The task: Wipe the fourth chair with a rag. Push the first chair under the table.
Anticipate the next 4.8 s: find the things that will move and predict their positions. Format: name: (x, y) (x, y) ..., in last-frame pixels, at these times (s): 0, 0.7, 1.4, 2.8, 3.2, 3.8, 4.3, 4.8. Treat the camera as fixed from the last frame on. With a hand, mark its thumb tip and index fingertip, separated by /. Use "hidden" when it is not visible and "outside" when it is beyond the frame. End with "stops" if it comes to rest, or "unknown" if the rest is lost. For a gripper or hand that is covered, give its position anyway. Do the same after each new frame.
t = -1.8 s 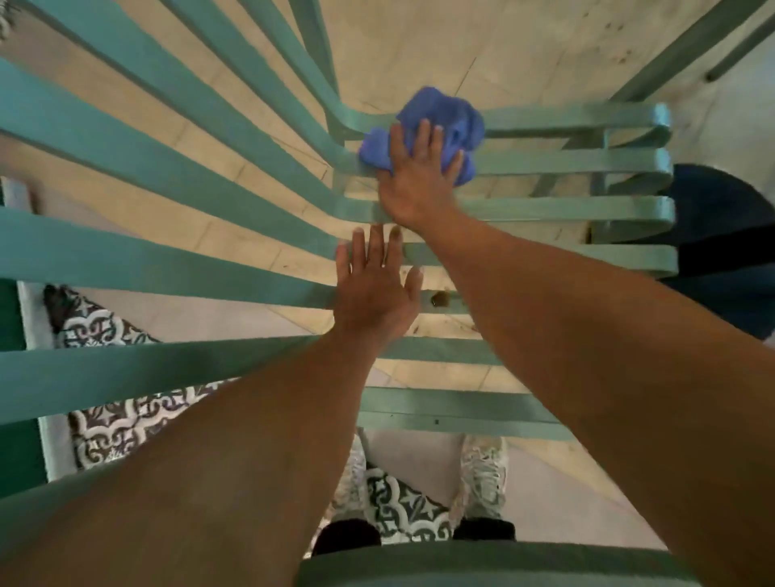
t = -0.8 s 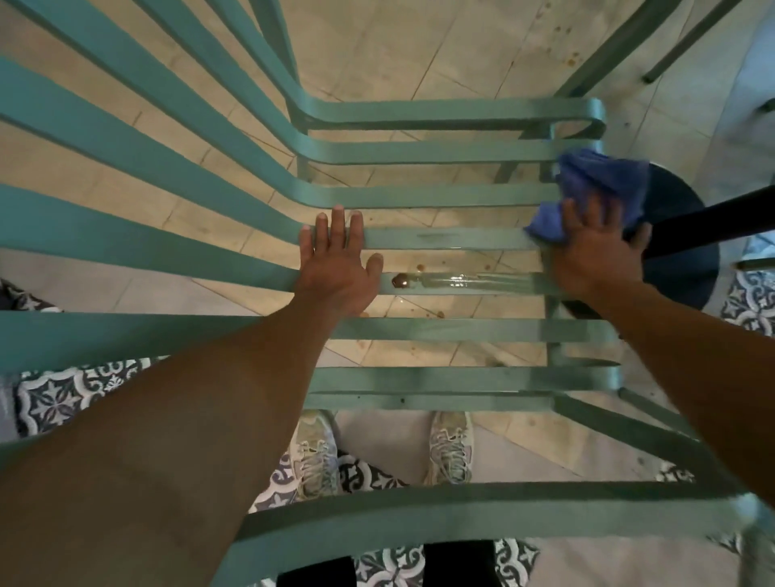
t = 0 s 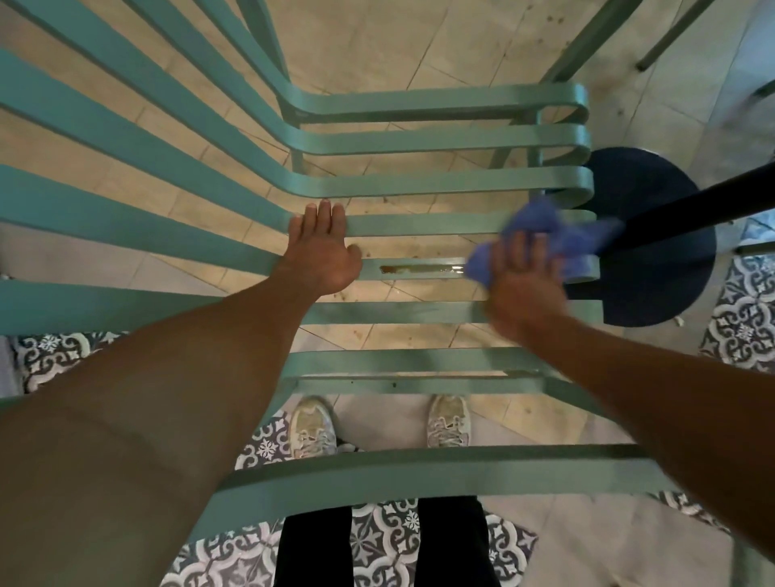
blue rag: (539, 242) (505, 302) (480, 327) (600, 236) hidden hidden hidden hidden
left hand: (355, 242)/(337, 202) (373, 242)/(337, 201) (372, 245)/(335, 200) (516, 248)/(541, 164) outside unknown
right hand: (494, 286)/(502, 232) (485, 338)/(466, 294) (495, 358)/(449, 347) (520, 234)/(507, 206) outside unknown

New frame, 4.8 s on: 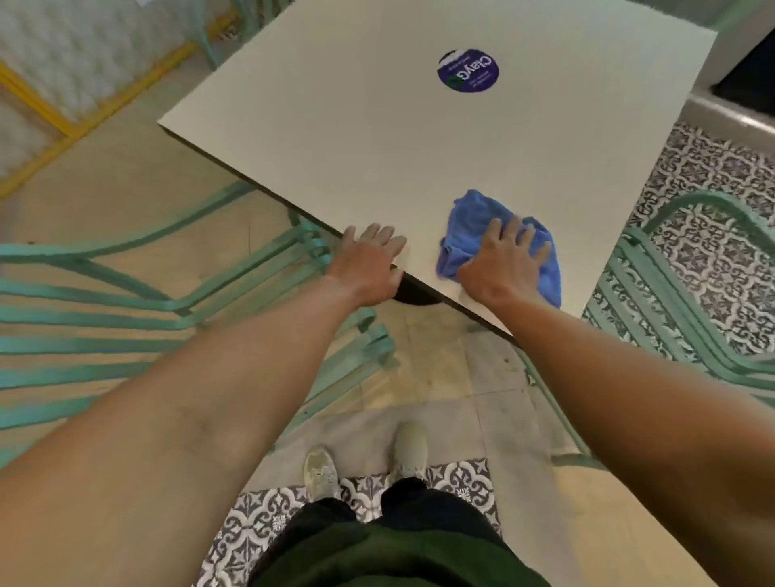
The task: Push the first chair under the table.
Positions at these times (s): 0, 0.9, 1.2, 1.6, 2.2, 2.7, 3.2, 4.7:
blue rag: (496, 244) hidden hidden (478, 255) stops
mint green slatted armchair: (212, 321) (212, 321) (212, 321) (212, 321) (212, 321) (205, 331) (180, 361) (309, 284)
left hand: (396, 268)/(401, 238) outside outside/(14, 352) (44, 343)/(83, 310) outside outside outside (71, 301)/(89, 284)
right hand: (471, 258)/(499, 220) outside/(57, 410) (33, 396)/(94, 376) (66, 346)/(128, 345) outside/(8, 371) outside outside (163, 416)/(188, 405)

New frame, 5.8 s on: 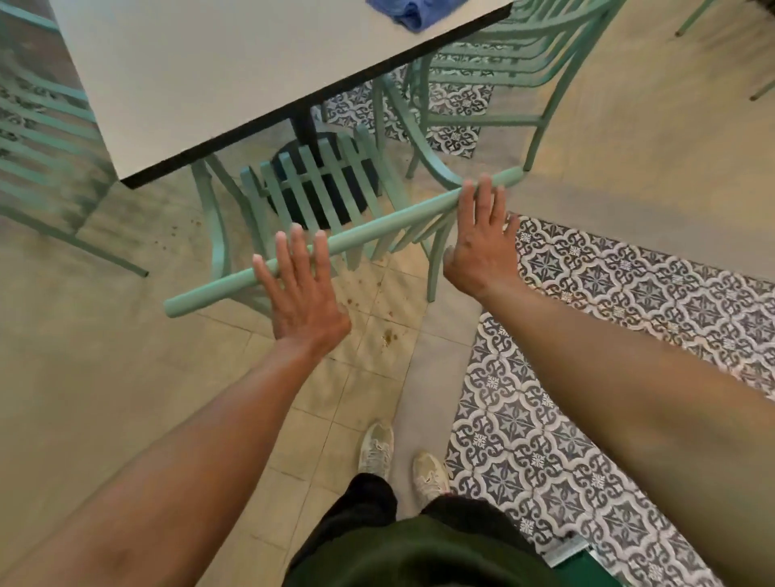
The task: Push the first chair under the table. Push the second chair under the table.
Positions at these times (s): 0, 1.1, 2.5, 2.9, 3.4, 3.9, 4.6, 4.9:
mint green slatted armchair: (337, 212) (471, 89) stops
mint green slatted armchair: (509, 61) (509, 61) (509, 61) (491, 19) (467, 46) (497, 45) (474, 59) (456, 61)
left hand: (333, 303)/(312, 232) (772, 159)/(733, 147) outside outside outside outside outside outside
right hand: (455, 246)/(470, 186) outside outside outside outside outside outside outside

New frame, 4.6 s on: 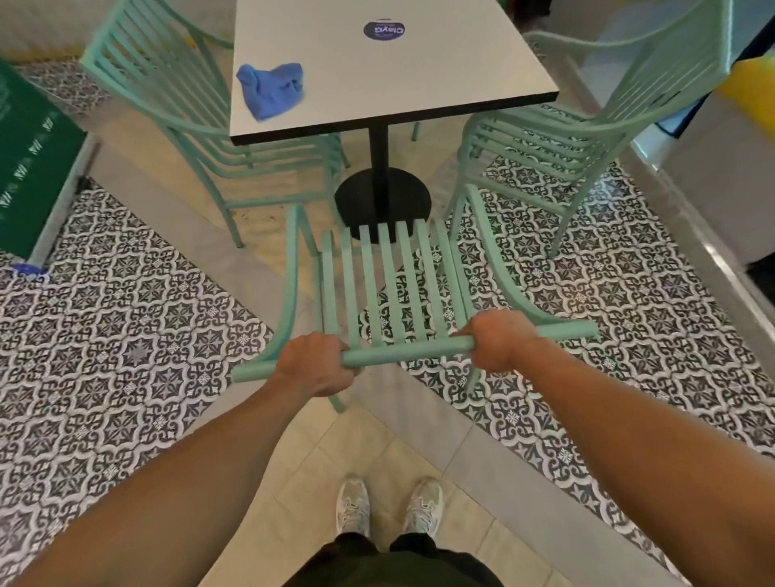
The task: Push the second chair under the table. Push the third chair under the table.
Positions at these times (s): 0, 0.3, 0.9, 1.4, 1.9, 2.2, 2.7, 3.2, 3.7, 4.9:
mint green slatted armchair: (390, 297) (388, 271) (389, 245) (383, 229) (384, 226) (557, 115) stops
mint green slatted armchair: (569, 133) (569, 133) (569, 133) (569, 133) (569, 133) (569, 133) (569, 133) (569, 133) (569, 133) (583, 110)
left hand: (361, 363)/(346, 356) (367, 324)/(349, 321) (360, 277)/(344, 274) (356, 247)/(341, 246) (351, 252)/(335, 218) (416, 333)/(408, 284) (573, 367)/(547, 350) (730, 297)/(691, 285) outside/(769, 163) (716, 59)/(702, 70)
right hand: (470, 349)/(450, 340) (471, 313)/(459, 308) (457, 262)/(451, 256) (448, 236)/(443, 232) (451, 237)/(451, 201) (465, 306)/(484, 264) (610, 377)/(625, 382) (772, 317)/outside outside (731, 29)/(704, 23)

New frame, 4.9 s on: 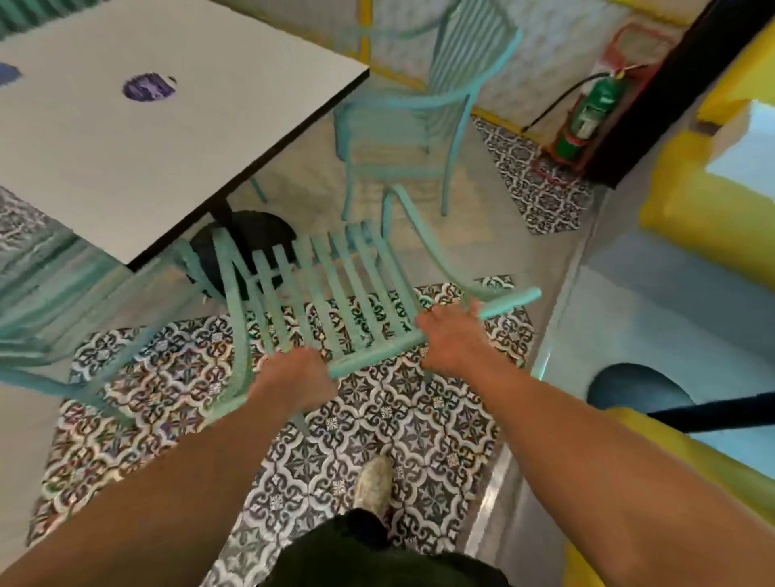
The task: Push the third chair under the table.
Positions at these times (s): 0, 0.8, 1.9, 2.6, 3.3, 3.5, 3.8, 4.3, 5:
mint green slatted armchair: (339, 309) (373, 333) (334, 278) (316, 258) (314, 260) (411, 124) stops
left hand: (331, 381)/(314, 378) (433, 411)/(415, 406) (394, 313)/(377, 320) (374, 278)/(348, 290) (421, 276)/(389, 228) (479, 270)/(455, 230) (529, 261)/(506, 242) (551, 178)/(532, 168) (581, 103)/(559, 101)
right hand: (425, 358)/(418, 321) (515, 337)/(474, 332) (456, 245)/(434, 249) (431, 220)/(413, 220) (442, 226)/(426, 187) (480, 239)/(481, 204) (539, 255)/(547, 244) (572, 187)/(581, 181) (601, 105)/(607, 98)

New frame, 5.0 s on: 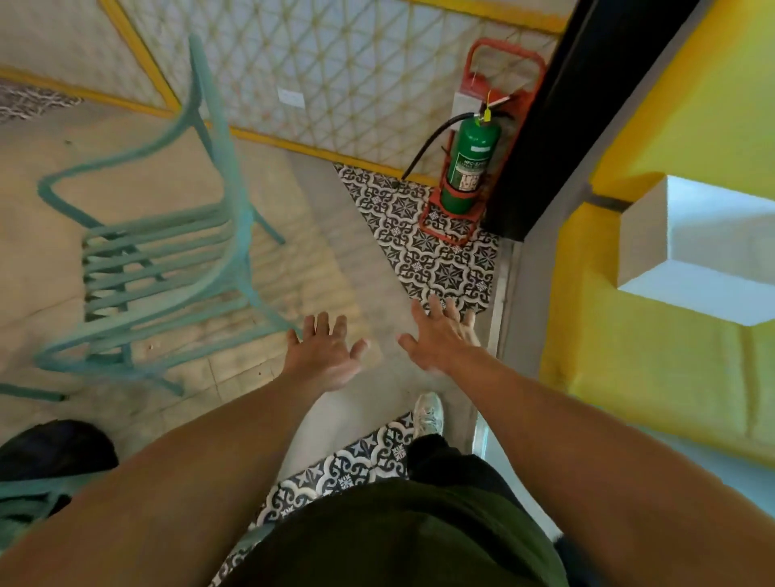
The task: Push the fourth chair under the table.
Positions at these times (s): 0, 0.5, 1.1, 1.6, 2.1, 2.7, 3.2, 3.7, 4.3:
mint green slatted armchair: (170, 260) (170, 260) (170, 260) (174, 238) (204, 224) (139, 218) (97, 220) (59, 220) (27, 208)
left hand: (365, 336)/(341, 313) (366, 200)/(339, 194) (212, 69)/(146, 60) (234, 172)/(232, 189) (272, 148)/(273, 166) (190, 129)/(199, 151) (139, 137)/(144, 154) (101, 149)/(109, 167) (81, 156)/(87, 172)
right hand: (402, 331)/(416, 294) (385, 194)/(383, 167) (212, 93)/(165, 59) (219, 93)/(207, 106) (232, 74)/(226, 91) (129, 78)/(124, 92) (71, 92)/(63, 104) (29, 108)/(26, 121) (2, 119)/(4, 134)

